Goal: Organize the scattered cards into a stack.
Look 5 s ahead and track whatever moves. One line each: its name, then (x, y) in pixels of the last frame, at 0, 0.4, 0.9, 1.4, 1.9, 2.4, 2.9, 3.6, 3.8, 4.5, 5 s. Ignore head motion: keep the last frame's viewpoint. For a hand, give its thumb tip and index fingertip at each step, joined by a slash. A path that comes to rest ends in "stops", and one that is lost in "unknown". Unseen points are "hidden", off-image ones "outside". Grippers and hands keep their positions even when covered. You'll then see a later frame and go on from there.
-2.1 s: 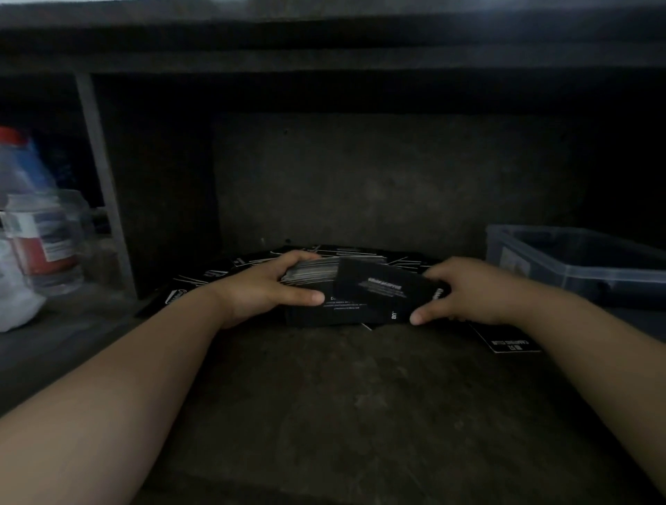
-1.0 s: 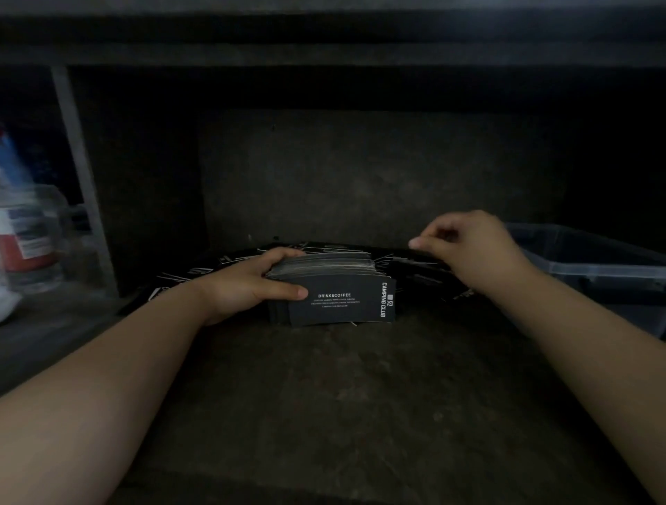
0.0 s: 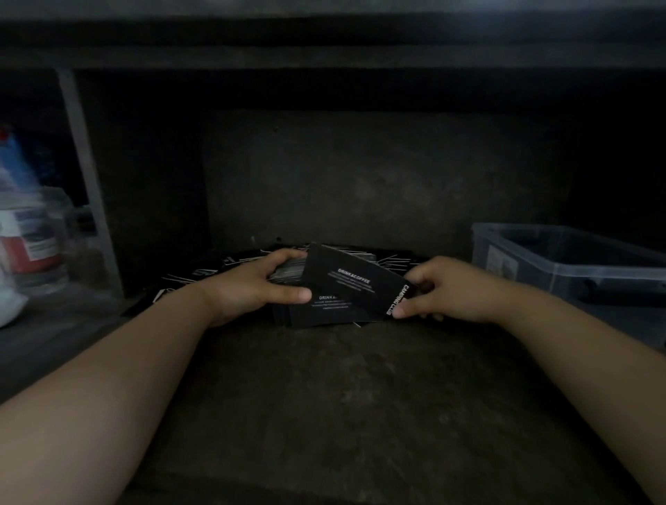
black printed card: hidden hidden hidden hidden hidden (416, 248) (429, 256) (386, 277) (410, 252) (383, 295) (365, 283)
black printed card: hidden hidden hidden hidden hidden hidden (417, 293) (432, 295) (432, 295) hidden hidden
left hand: (311, 301)/(316, 258) (316, 301)/(317, 260) (302, 291)/(303, 260) (301, 293)/(304, 259) (302, 293)/(304, 261) (304, 293)/(305, 261) (304, 294)/(307, 262) (301, 297)/(307, 261) (302, 297)/(308, 261) (306, 296)/(307, 260) (296, 294)/(305, 260)
right hand: (390, 312)/(391, 303) (416, 272)/(410, 261) (398, 296)/(404, 273) (395, 289)/(398, 280) (409, 287)/(408, 284) (427, 248)/(420, 240) (423, 258)/(436, 238) (399, 261)/(400, 257) (414, 225)/(415, 217) (400, 328)/(391, 289) (382, 288)/(371, 273)

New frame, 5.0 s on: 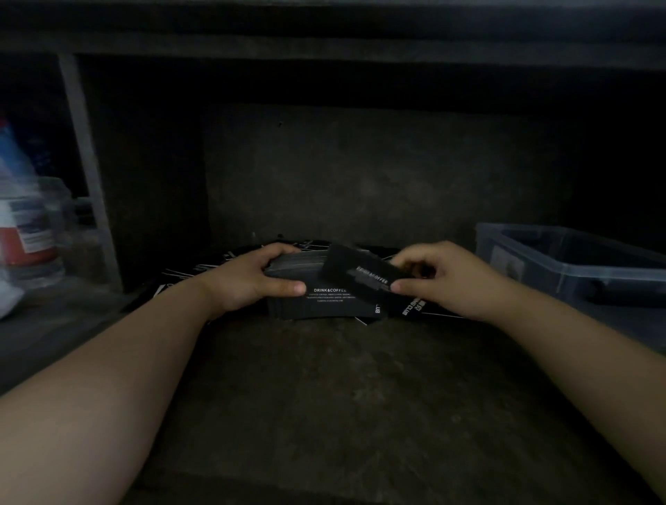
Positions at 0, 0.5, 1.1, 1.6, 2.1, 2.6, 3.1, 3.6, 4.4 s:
stack of black cards: (323, 287) (332, 286) (326, 286) (334, 288) (353, 296) stops
black printed card: hidden (439, 301) (387, 292) hidden hidden hidden hidden hidden hidden
left hand: (306, 290)/(311, 257) (311, 290)/(312, 257) (308, 291)/(312, 257) (318, 297)/(319, 258) (338, 281)/(338, 264) (258, 270)/(241, 261) (267, 273)/(260, 261) (284, 281)/(275, 252) (264, 237)/(263, 239)
right hand: (390, 286)/(379, 270) (434, 310)/(431, 288) (406, 299)/(401, 287) (387, 298)/(388, 255) (374, 319)/(375, 253) (384, 321)/(374, 268) stops

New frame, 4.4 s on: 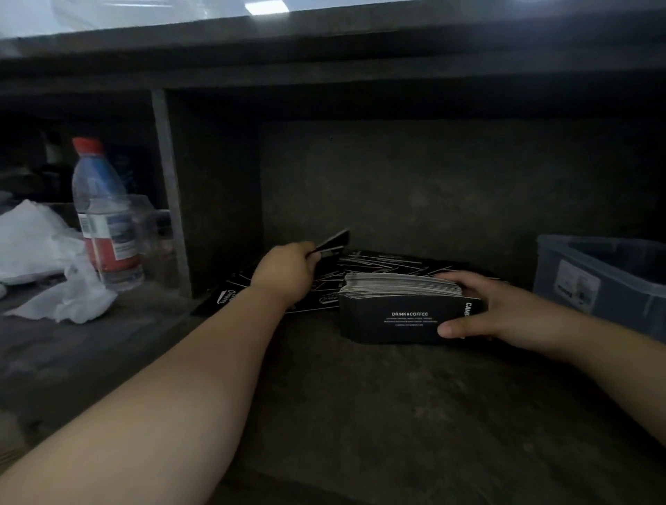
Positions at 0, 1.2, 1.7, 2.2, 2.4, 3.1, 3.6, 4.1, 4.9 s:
stack of black cards: (409, 309) (414, 310) (414, 309) (415, 308) (414, 307) (410, 307) (408, 312) (408, 306) (384, 281)
black printed card: (323, 256) (417, 315) hidden hidden hidden hidden hidden hidden hidden
pair of black printed cards: (328, 248) (401, 244) (341, 216) (345, 255) (353, 212) (397, 274) (390, 291) hidden hidden
left hand: (316, 249)/(315, 250) (363, 254)/(376, 224) (303, 193)/(296, 182) (332, 291)/(340, 275) (341, 239)/(332, 213) (372, 286)/(385, 267) (371, 308)/(378, 280) (394, 333)/(381, 237) (377, 288)/(375, 251)
right hand: (442, 337)/(426, 283) (461, 344)/(441, 283) (460, 339)/(440, 282) (458, 339)/(440, 280) (455, 335)/(441, 277) (455, 331)/(445, 279) (430, 316)/(438, 276) (422, 321)/(430, 276) (425, 291)/(432, 261)

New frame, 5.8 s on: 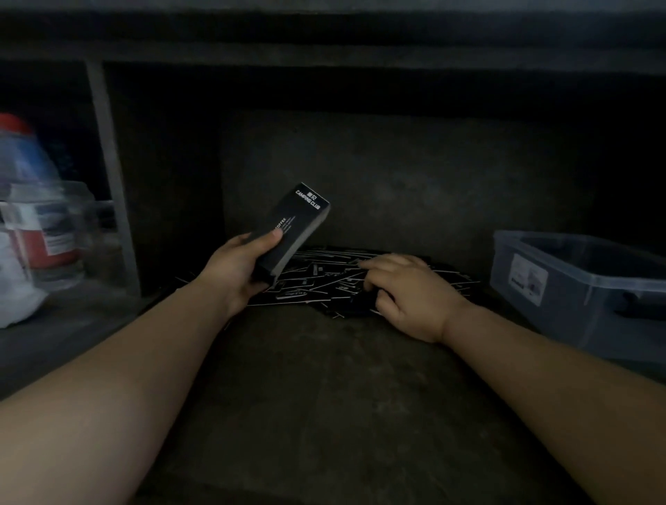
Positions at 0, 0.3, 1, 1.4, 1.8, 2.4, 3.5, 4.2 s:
stack of black cards: (291, 231) (289, 229) (290, 228) (287, 226) (302, 246) (314, 273) (307, 273) (322, 283)
black printed card: hidden hidden hidden hidden (356, 269) (323, 280) hidden hidden
black printed card: hidden hidden hidden hidden hidden hidden (394, 255) (379, 259)
left hand: (282, 231)/(272, 233) (282, 230)/(271, 231) (284, 229)/(275, 231) (281, 226)/(272, 229) (301, 256)/(286, 230) (312, 281)/(298, 237) (300, 296)/(301, 237) (316, 307)/(317, 241)
right hand: (375, 296)/(367, 296) (369, 298)/(351, 268) (338, 278)/(343, 275) (359, 292)/(364, 295) (376, 281)/(377, 279) (356, 278)/(368, 269) (404, 218)/(413, 216) (384, 303)/(383, 296)

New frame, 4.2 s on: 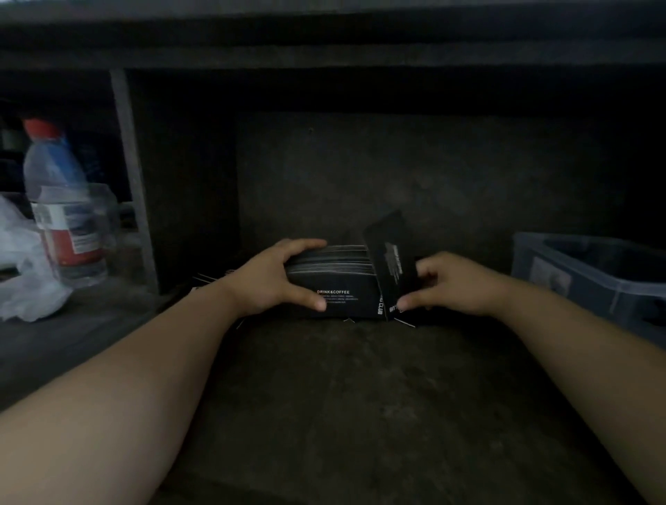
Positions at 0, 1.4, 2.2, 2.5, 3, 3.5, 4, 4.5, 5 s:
stack of black cards: (333, 284) (371, 301) (373, 301) (373, 300) (372, 297) (367, 292) (365, 300) (328, 297) (329, 294)
pair of black printed cards: hidden hidden (262, 235) (271, 234) (279, 201) (361, 304) hidden hidden hidden
left hand: (327, 309)/(329, 242) (365, 280)/(368, 262) (268, 219)/(268, 221) (272, 233)/(277, 225) (301, 242)/(300, 222) (337, 315)/(342, 259) (353, 321)/(356, 250) (311, 310)/(308, 253) (313, 308)/(310, 245)
right hand: (396, 306)/(394, 298) (380, 315)/(401, 260) (391, 314)/(399, 265) (392, 317)/(401, 268) (396, 317)/(406, 266) (413, 307)/(412, 262) (395, 331)/(403, 248) (395, 327)/(406, 289) (414, 305)/(403, 286)

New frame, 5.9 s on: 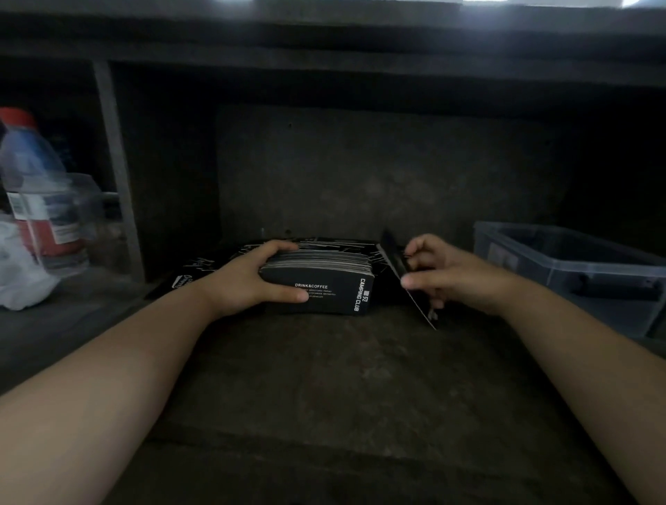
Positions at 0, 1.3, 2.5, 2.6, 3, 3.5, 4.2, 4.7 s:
stack of black cards: (316, 282) (324, 284) (323, 283) (323, 283) (319, 286) (330, 284) stops
black printed card: hidden hidden (394, 269) (392, 268) (356, 271) hidden hidden hidden
left hand: (310, 296)/(305, 247) (308, 292)/(306, 247) (310, 293)/(305, 248) (306, 292)/(305, 249) (308, 293)/(303, 249) (312, 303)/(309, 245) (311, 304)/(309, 253) (317, 305)/(309, 261)
right hand: (398, 286)/(400, 260) (391, 298)/(388, 285) (408, 298)/(418, 271) (407, 298)/(409, 270) (378, 302)/(386, 301) (350, 308)/(360, 276) (365, 305)/(368, 264) (364, 312)/(367, 270)

